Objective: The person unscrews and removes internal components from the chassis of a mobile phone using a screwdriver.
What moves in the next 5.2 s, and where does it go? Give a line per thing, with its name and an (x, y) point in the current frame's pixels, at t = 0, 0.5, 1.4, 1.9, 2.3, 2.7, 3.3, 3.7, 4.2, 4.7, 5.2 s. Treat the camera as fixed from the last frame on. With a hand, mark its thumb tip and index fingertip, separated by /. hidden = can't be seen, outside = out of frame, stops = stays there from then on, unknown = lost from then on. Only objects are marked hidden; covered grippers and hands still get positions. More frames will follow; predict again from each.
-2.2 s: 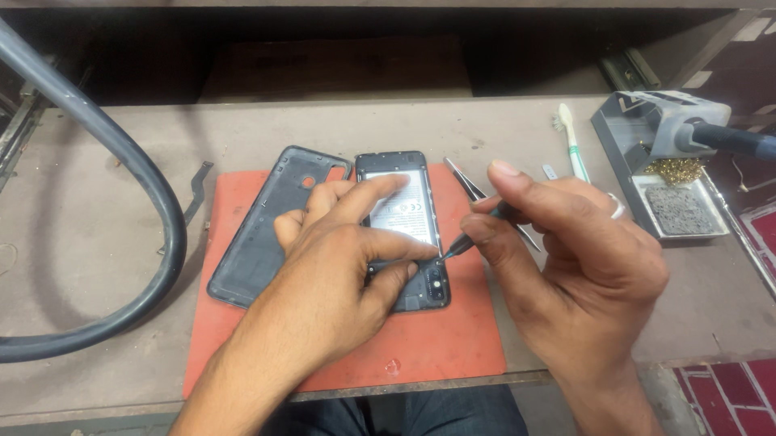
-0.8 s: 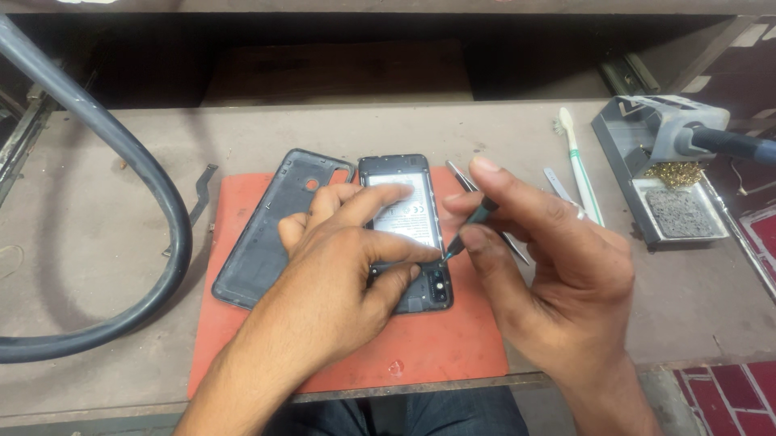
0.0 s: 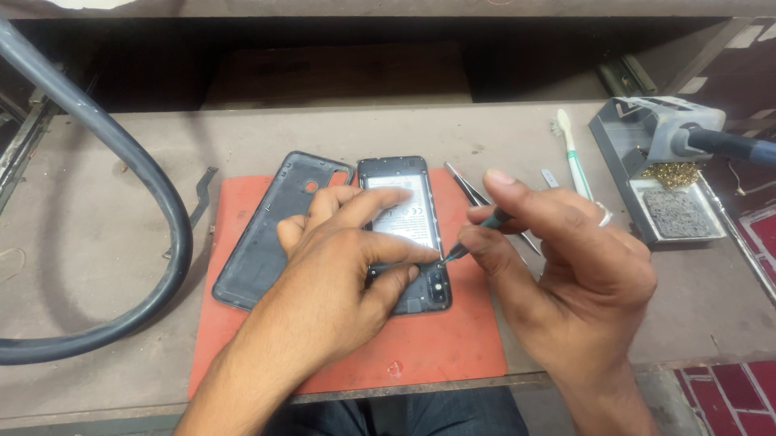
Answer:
black and blue precision screwdriver: (478, 233) (477, 226) (477, 220) (516, 210) (527, 210) (527, 211) (529, 210) (529, 212) (524, 209) (522, 209) (529, 206)
left hand: (407, 281)/(431, 262) (407, 281)/(430, 263) (403, 283)/(429, 265) (342, 220)/(352, 191) (257, 204)/(264, 197) (243, 207)/(269, 214) (256, 211)/(271, 206) (273, 229)/(279, 229) (271, 226)/(273, 234) (387, 256)/(372, 257) (418, 256)/(398, 236)
right hand: (469, 234)/(496, 173) (469, 237)/(491, 172) (453, 237)/(493, 147) (489, 226)/(563, 134) (501, 224)/(580, 136) (501, 225)/(578, 140) (500, 224)/(583, 136) (502, 227)/(580, 141) (497, 226)/(576, 139) (496, 226)/(573, 140) (494, 237)/(597, 139)

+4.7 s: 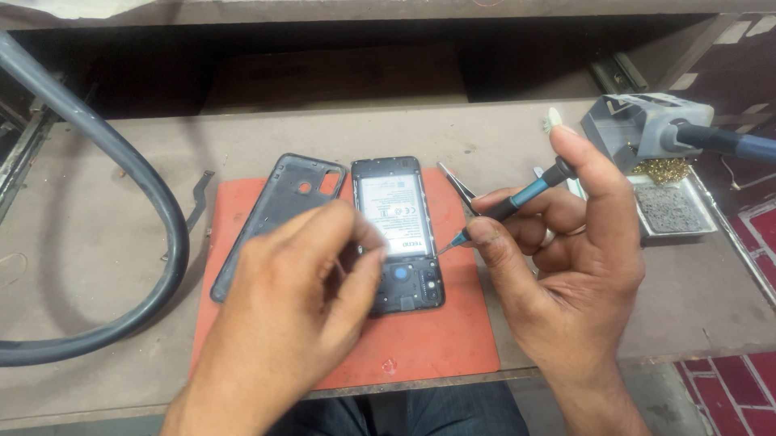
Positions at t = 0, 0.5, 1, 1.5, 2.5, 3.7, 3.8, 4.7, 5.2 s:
black and blue precision screwdriver: (509, 206) (516, 203) (526, 206) (528, 207) (495, 219) (406, 269) stops
tiny screw: hidden (426, 251) (433, 257) (431, 255) (414, 269) hidden hidden hidden hidden
left hand: (377, 254)/(362, 255) (408, 254)/(387, 234) (419, 257)/(389, 232) (421, 254)/(385, 235) (373, 264)/(389, 219) (317, 322)/(358, 283) (317, 323)/(357, 283) (319, 321)/(346, 279) (348, 333)/(352, 290)
right hand: (485, 223)/(557, 137) (483, 234)/(581, 136) (487, 235)/(599, 135) (481, 232)/(594, 139) (458, 253)/(550, 153) (394, 303)/(416, 201) (392, 303)/(415, 200) (392, 300)/(414, 208) (396, 298)/(414, 203)

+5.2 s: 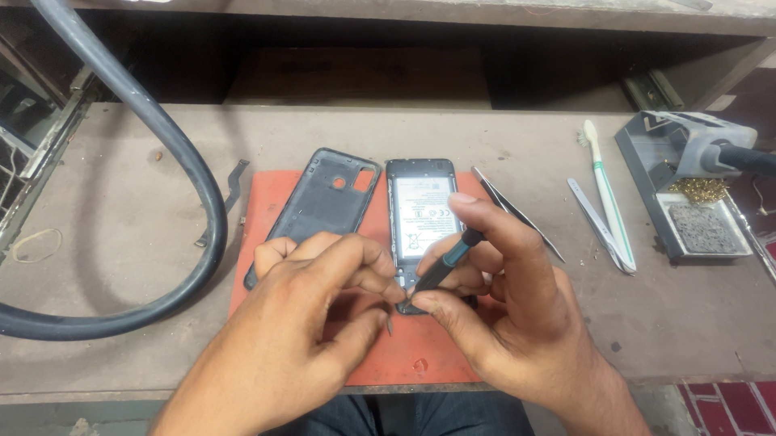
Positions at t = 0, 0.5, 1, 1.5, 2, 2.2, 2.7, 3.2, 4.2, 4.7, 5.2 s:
black and blue precision screwdriver: (443, 265) (447, 263) (448, 263) (452, 263) (447, 264) (448, 264) (446, 264) (439, 280) (423, 276) (434, 269) (428, 277)
left hand: (381, 326)/(386, 284) (395, 310)/(390, 281) (397, 311)/(390, 278) (392, 304)/(390, 275) (395, 316)/(388, 277) (395, 316)/(388, 277) (393, 317)/(388, 274) (390, 314)/(387, 276) (386, 312)/(394, 272) stops
right hand: (429, 294)/(458, 202) (430, 294)/(465, 197) (434, 294)/(468, 199) (433, 297)/(474, 197) (432, 293)/(465, 202) (434, 292)/(468, 200) (433, 295)/(466, 199) (427, 311)/(449, 228) (427, 289)/(424, 224) (428, 282)/(446, 221) (448, 279)/(446, 243)

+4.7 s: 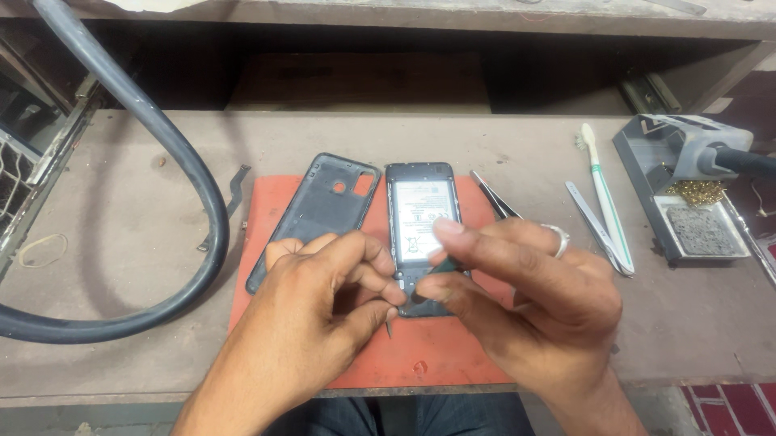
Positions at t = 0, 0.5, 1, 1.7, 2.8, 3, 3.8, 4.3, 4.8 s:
black and blue precision screwdriver: (432, 274) (426, 281) (428, 283) (431, 281) (430, 285) (426, 288) (428, 286) (430, 286) (428, 294)
right hand: (426, 287)/(443, 227) (445, 284)/(443, 248) (435, 284)/(442, 244) (440, 284)/(451, 242) (423, 290)/(438, 237) (440, 294)/(439, 252) (428, 285)/(441, 242) (453, 288)/(450, 251) (434, 290)/(444, 248)

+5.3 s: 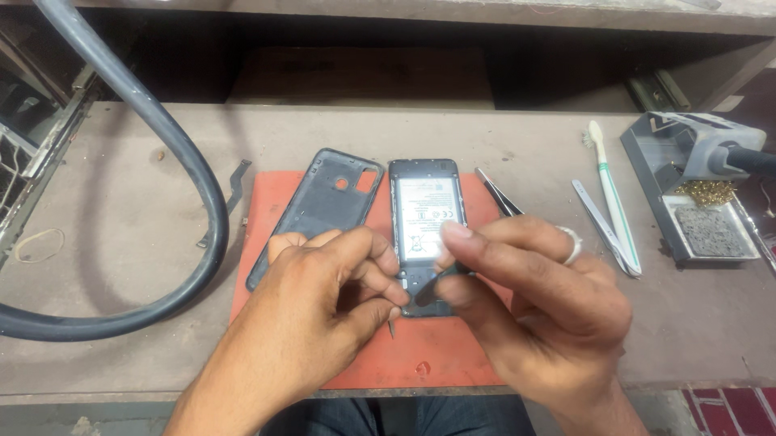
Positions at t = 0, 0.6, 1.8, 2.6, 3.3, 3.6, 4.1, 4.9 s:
black and blue precision screwdriver: (435, 282) (437, 291) (438, 286) (435, 287) (434, 288) (440, 291) (474, 243) (538, 213)
left hand: (392, 309)/(387, 282) (390, 311)/(388, 283) (389, 306)/(387, 280) (385, 306)/(383, 281) (384, 306)/(384, 280) (385, 309)/(385, 283) (373, 278)/(379, 254) (292, 207)/(295, 205)
right hand: (442, 286)/(453, 240) (440, 293)/(448, 253) (441, 293)/(457, 248) (443, 288)/(449, 250) (439, 298)/(451, 255) (430, 301)/(456, 254) (446, 264)/(506, 182) (504, 226)/(609, 144)

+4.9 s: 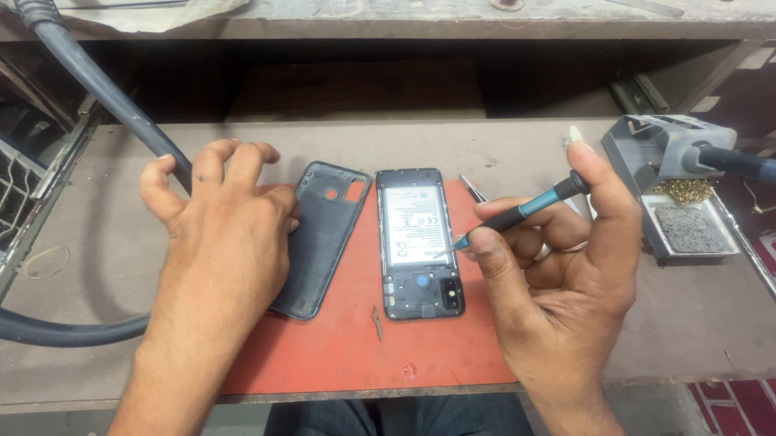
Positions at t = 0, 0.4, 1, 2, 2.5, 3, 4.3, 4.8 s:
black and blue precision screwdriver: (514, 216) (517, 214) (513, 213) (521, 209) (521, 210) (514, 210) (518, 205) (536, 204)
left hand: (284, 218)/(287, 215) (295, 212)/(286, 214) (411, 270)/(400, 266) (423, 256)/(403, 256) (425, 261)/(403, 248) (422, 259)/(395, 232) (397, 239)/(384, 212) (406, 251)/(401, 250)
right hand: (483, 229)/(575, 148) (484, 228)/(575, 149) (481, 227)/(572, 147) (479, 231)/(599, 139) (479, 237)/(605, 147) (473, 236)/(588, 145) (475, 229)/(587, 144) (492, 224)/(609, 144)

